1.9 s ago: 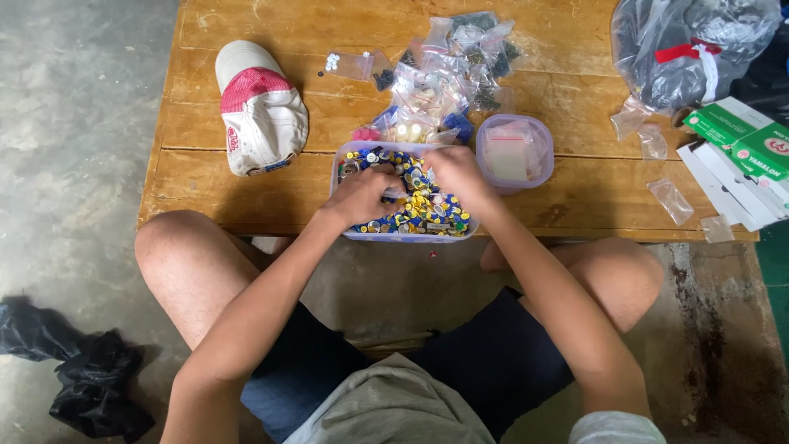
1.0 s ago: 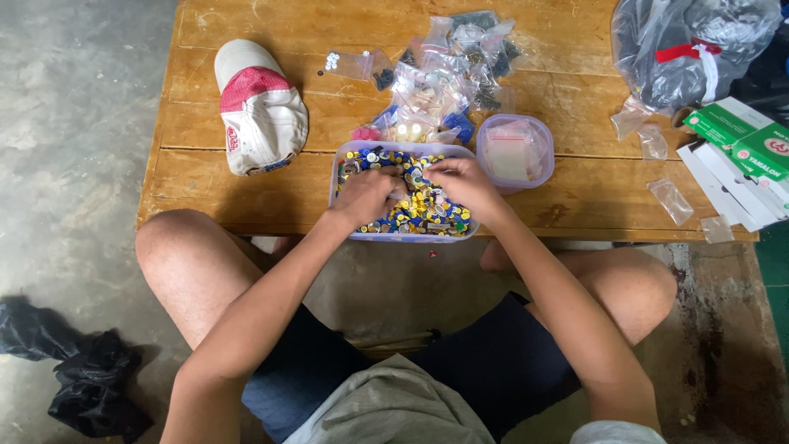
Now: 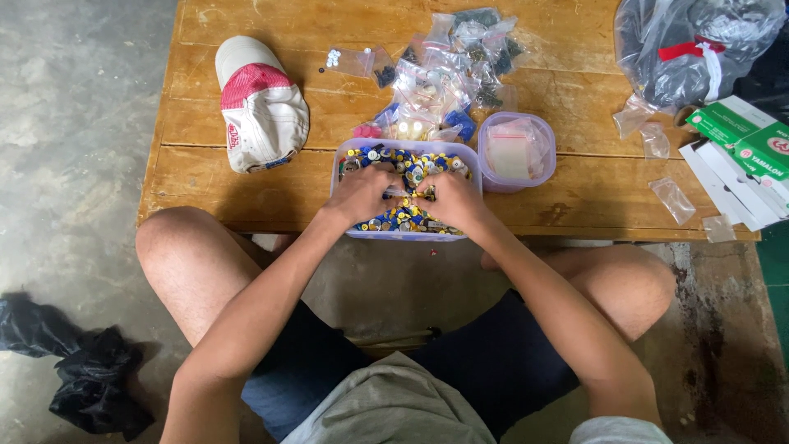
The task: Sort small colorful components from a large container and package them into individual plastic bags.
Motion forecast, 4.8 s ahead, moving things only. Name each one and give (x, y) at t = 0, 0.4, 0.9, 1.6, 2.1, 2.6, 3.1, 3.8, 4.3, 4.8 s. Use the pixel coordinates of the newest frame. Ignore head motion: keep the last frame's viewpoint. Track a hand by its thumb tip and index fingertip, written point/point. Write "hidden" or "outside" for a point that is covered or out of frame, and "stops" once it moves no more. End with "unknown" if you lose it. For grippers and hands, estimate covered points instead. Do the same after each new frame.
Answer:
small clear plastic bag: (396, 192) (398, 190) (393, 173) (401, 174) (400, 194) (393, 170) (384, 157) (397, 165) (397, 168) (409, 173)
handful of yellow buttons: hidden hidden hidden hidden hidden hidden hidden (434, 183) (446, 175) (447, 167)
left hand: (397, 201)/(404, 192) (407, 204)/(408, 194) (409, 174)/(413, 175) (420, 178)/(424, 174) (403, 201)/(407, 199) (410, 174)/(416, 168) (403, 158)/(404, 150) (413, 158)/(421, 148) (412, 164)/(412, 170) (404, 154)/(408, 183)
right hand: (417, 200)/(420, 190) (415, 193)/(413, 190) (416, 181)/(411, 178) (423, 169)/(412, 177) (418, 197)/(416, 190) (419, 179)/(417, 178) (425, 164)/(418, 170) (427, 164)/(413, 169) (446, 176)/(426, 159) (412, 173)/(413, 162)

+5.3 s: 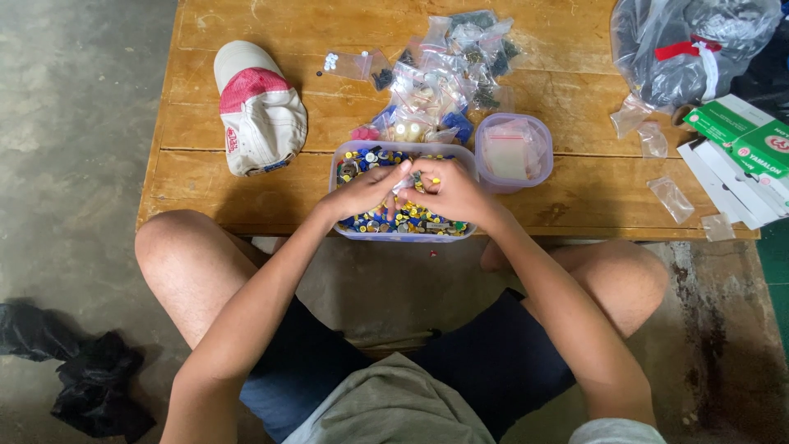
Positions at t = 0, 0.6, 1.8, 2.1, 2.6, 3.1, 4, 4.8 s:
small clear plastic bag: (403, 184) (406, 175) (397, 168) (399, 166) (374, 140) (377, 139) (395, 196) (390, 179)
handful of yellow buttons: (433, 180) (445, 177) (412, 160) hidden hidden hidden hidden hidden
left hand: (407, 161)/(411, 193) (415, 182)/(420, 176) (417, 178)/(400, 156) (414, 177)/(402, 157) (383, 139)/(385, 141) (389, 137)/(385, 148) (396, 207)/(400, 195) (397, 184)/(405, 182)
right hand: (404, 194)/(401, 185) (420, 187)/(407, 182) (416, 137)/(395, 128) (416, 138)/(392, 125) (422, 162)/(410, 161) (412, 208)/(408, 199) (412, 210)/(409, 208) (413, 186)/(406, 180)

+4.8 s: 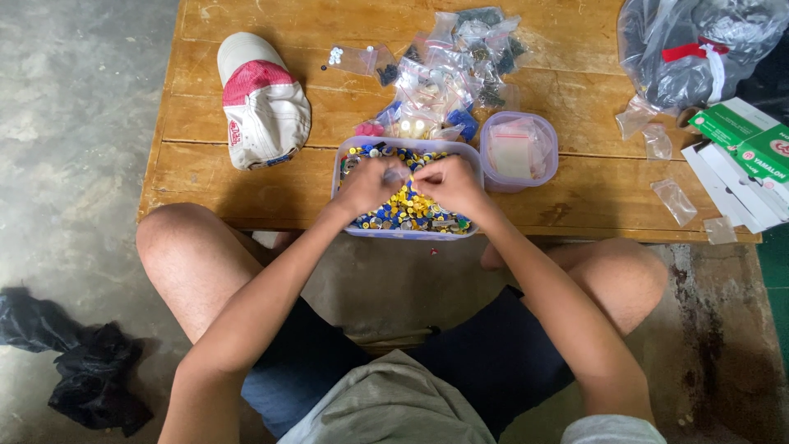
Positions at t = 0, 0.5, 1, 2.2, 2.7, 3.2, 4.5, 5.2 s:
small clear plastic bag: (394, 175) (392, 159) (389, 158) (391, 163) (391, 167) (386, 153) (394, 173) (401, 189)
left hand: (401, 180)/(409, 179) (408, 171)/(412, 161) (408, 169)/(409, 159) (408, 171)/(408, 170) (409, 178)/(403, 176) (407, 161)/(406, 152) (410, 182)/(408, 178) (409, 196)/(412, 192)
right hand: (417, 183)/(410, 177) (419, 172)/(412, 158) (411, 176)/(407, 157) (416, 164)/(411, 152) (412, 170)/(407, 162) (411, 173)/(405, 165) (409, 190)/(401, 184) (420, 188)/(416, 183)

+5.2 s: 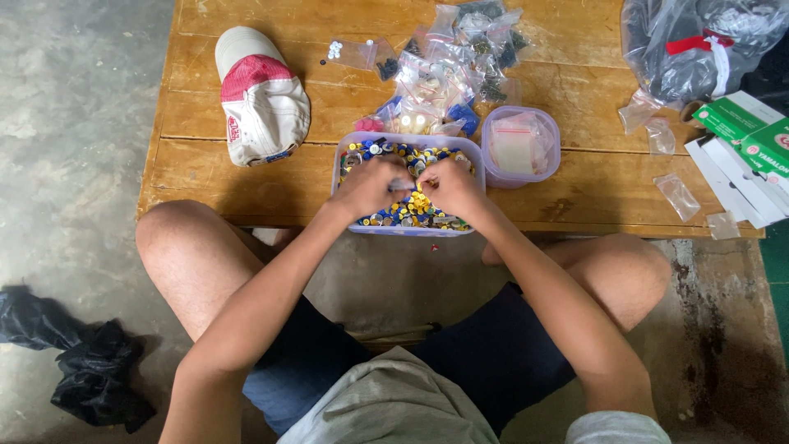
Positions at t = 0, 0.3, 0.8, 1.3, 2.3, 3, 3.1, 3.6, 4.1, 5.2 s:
small clear plastic bag: (401, 185) (399, 170) (399, 165) (404, 169) (401, 195) (390, 174) (389, 174) (385, 159) (384, 185) (388, 189)
left hand: (409, 192)/(412, 188) (412, 177)/(414, 175) (416, 178)/(407, 175) (420, 184)/(410, 173) (390, 203)/(407, 194) (392, 184)/(396, 175) (395, 183)/(400, 174) (404, 165)/(407, 159) (380, 199)/(396, 185) (378, 196)/(389, 188)
right hand: (420, 184)/(416, 179) (426, 167)/(417, 163) (422, 160)/(414, 152) (421, 167)/(404, 147) (423, 197)/(427, 198) (416, 200)/(418, 202) (415, 197)/(413, 199) (413, 171)/(408, 157) (414, 181)/(406, 169) (406, 192)/(402, 189)

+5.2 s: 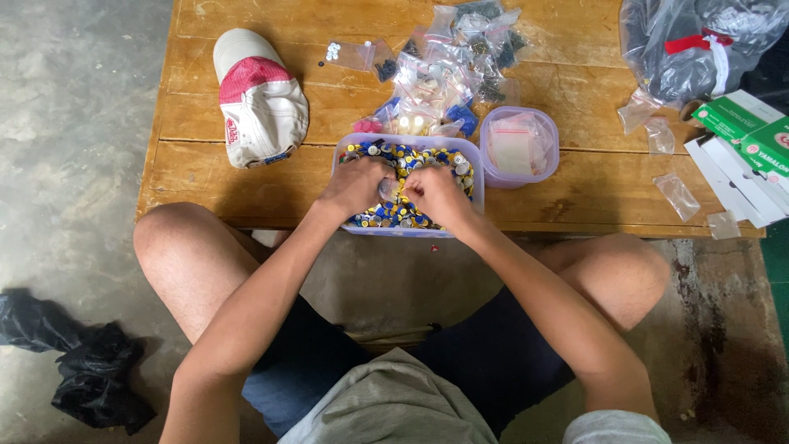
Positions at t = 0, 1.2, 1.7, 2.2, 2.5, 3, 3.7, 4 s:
small clear plastic bag: (388, 189) (385, 166) (386, 163) (388, 173) (387, 177) (388, 181) (387, 144) (391, 161)
left hand: (378, 196)/(389, 188) (405, 175)/(402, 173) (413, 165)/(412, 169) (412, 186)/(401, 187) (407, 191)/(404, 189) (409, 201)/(411, 195) (397, 143)/(387, 146) (407, 173)/(393, 162)
right hand: (406, 192)/(402, 189) (413, 175)/(412, 164) (411, 171)/(408, 162) (405, 169)/(395, 163) (401, 178)/(394, 176) (397, 182)/(390, 178) (416, 192)/(409, 187) (407, 204)/(402, 194)

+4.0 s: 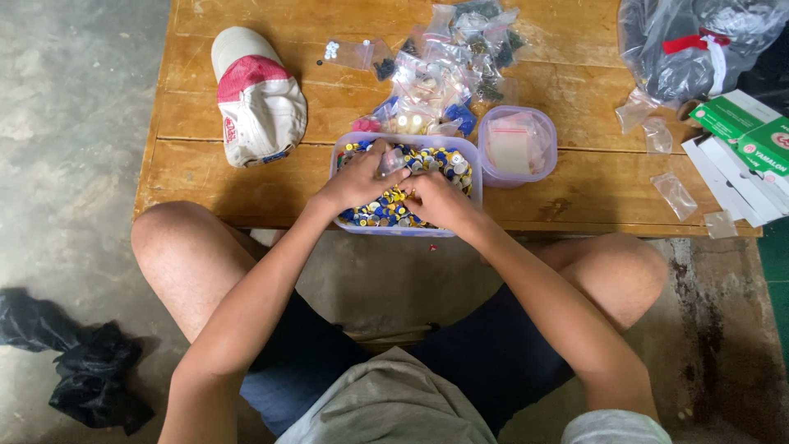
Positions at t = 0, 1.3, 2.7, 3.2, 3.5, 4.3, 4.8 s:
small clear plastic bag: (391, 160) (384, 158) (386, 165) (393, 178) (393, 177) (392, 158) (392, 159)
left hand: (406, 172)/(392, 161) (398, 169)/(396, 163) (400, 180)/(384, 177) (397, 190)/(388, 172) (397, 188)/(389, 170) (408, 172)/(398, 168) (411, 167)/(395, 155)
right hand: (407, 203)/(401, 194) (399, 176)/(399, 165) (420, 161)/(408, 150) (413, 175)/(397, 165) (406, 174)/(397, 164) (407, 164)/(402, 161) (420, 190)/(412, 188)

